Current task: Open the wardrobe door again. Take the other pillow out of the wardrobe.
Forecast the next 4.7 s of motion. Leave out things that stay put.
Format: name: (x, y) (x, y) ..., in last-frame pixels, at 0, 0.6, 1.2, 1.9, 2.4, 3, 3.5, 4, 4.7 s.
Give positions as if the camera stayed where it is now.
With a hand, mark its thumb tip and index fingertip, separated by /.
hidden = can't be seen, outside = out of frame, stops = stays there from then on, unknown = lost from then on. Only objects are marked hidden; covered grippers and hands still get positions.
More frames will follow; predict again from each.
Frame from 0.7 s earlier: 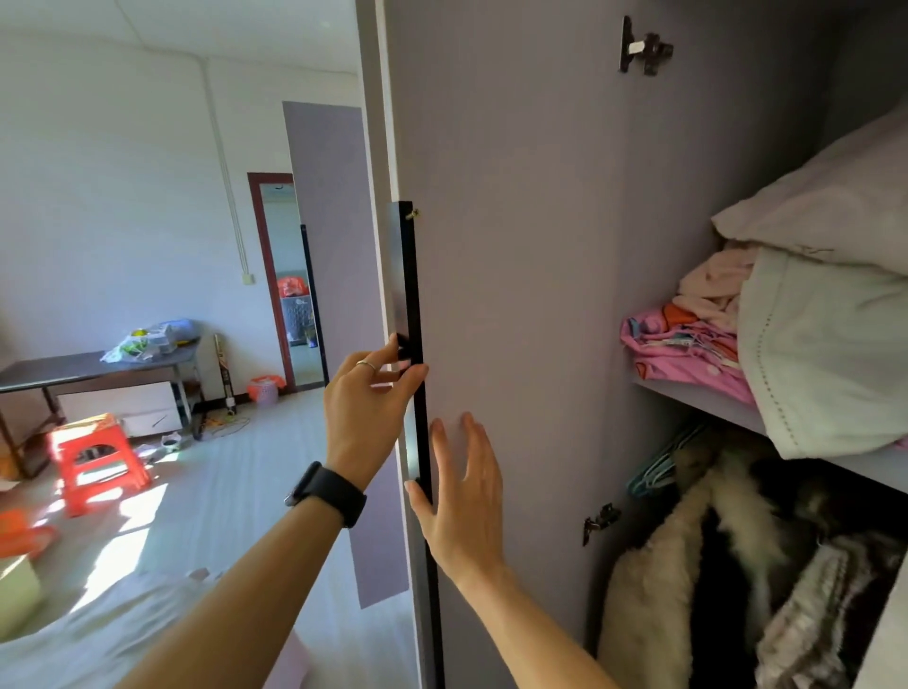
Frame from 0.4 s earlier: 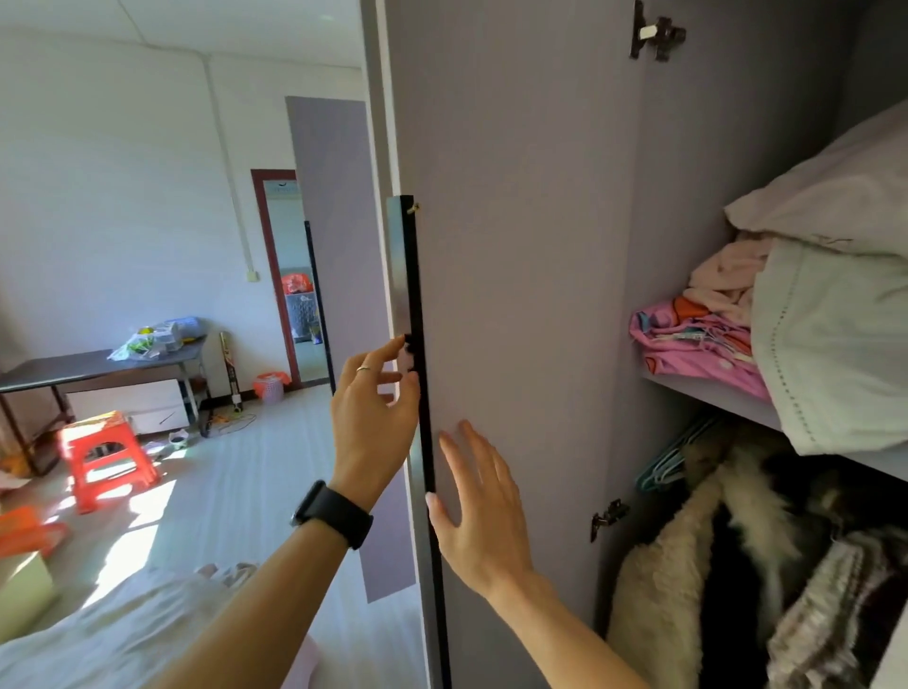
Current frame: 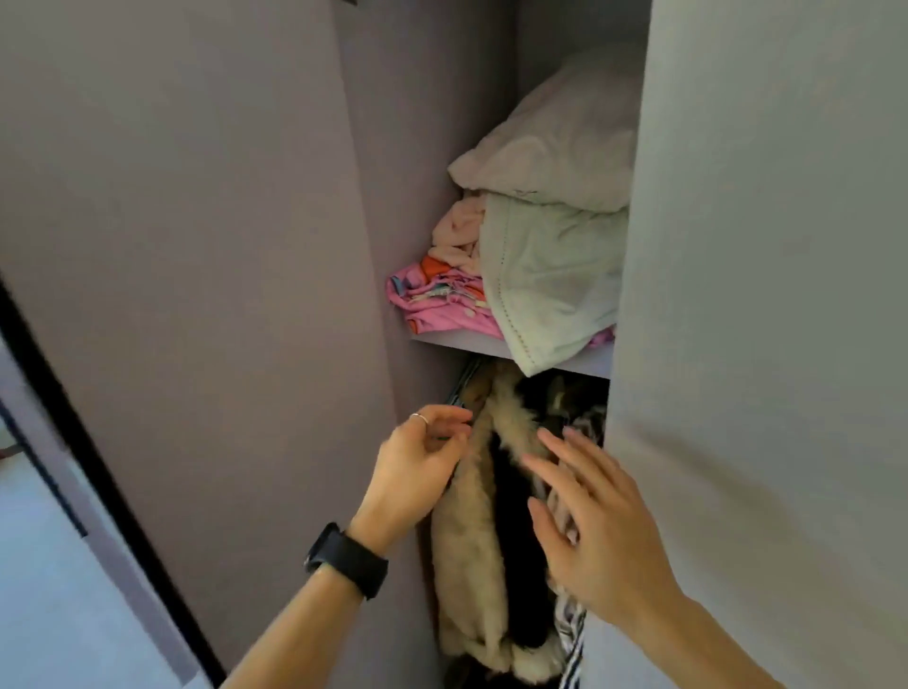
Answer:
right wardrobe door: (766, 341) (902, 284) (781, 411) outside hidden hidden hidden hidden hidden
pink pillow with strawberry patch: (560, 142) (560, 142) (560, 142) (560, 142) (560, 142) (560, 142) (560, 142) (652, 125) (603, 227)
left hand: (461, 438)/(474, 419) (637, 380)/(627, 371) (605, 479)/(627, 460) unknown
right hand: (534, 500)/(523, 457) (734, 399)/(755, 341) (698, 527)/(768, 483) outside unknown

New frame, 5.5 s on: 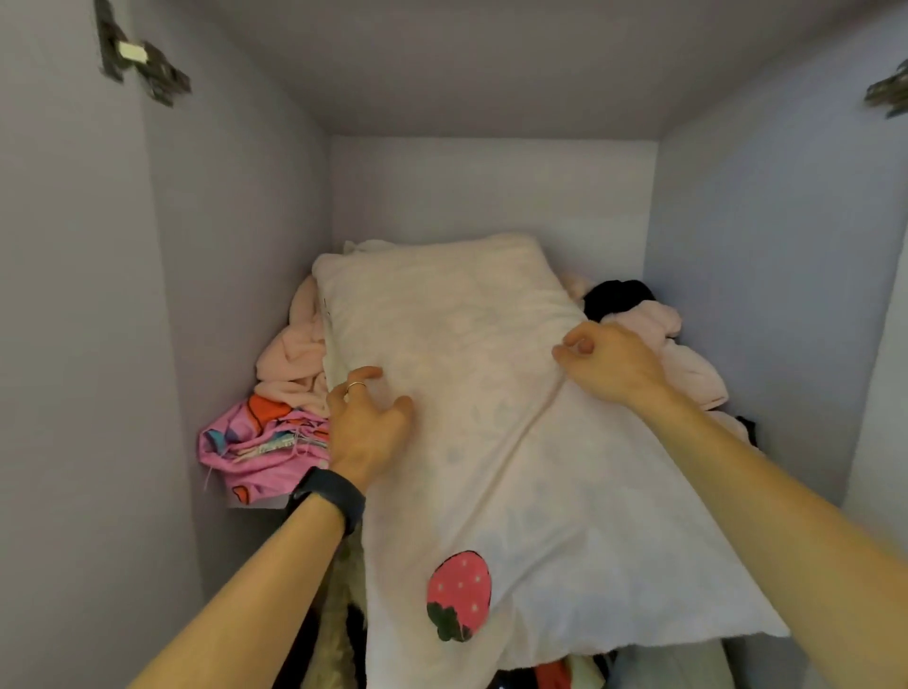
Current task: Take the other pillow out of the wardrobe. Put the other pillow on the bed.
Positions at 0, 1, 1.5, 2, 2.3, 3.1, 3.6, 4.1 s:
pink pillow with strawberry patch: (490, 433) (519, 436) outside hidden hidden hidden hidden hidden
left hand: (405, 398)/(381, 368) (422, 407)/(368, 356) outside/(571, 611) outside unknown
right hand: (555, 351)/(564, 346) (607, 402)/(646, 337) outside unknown

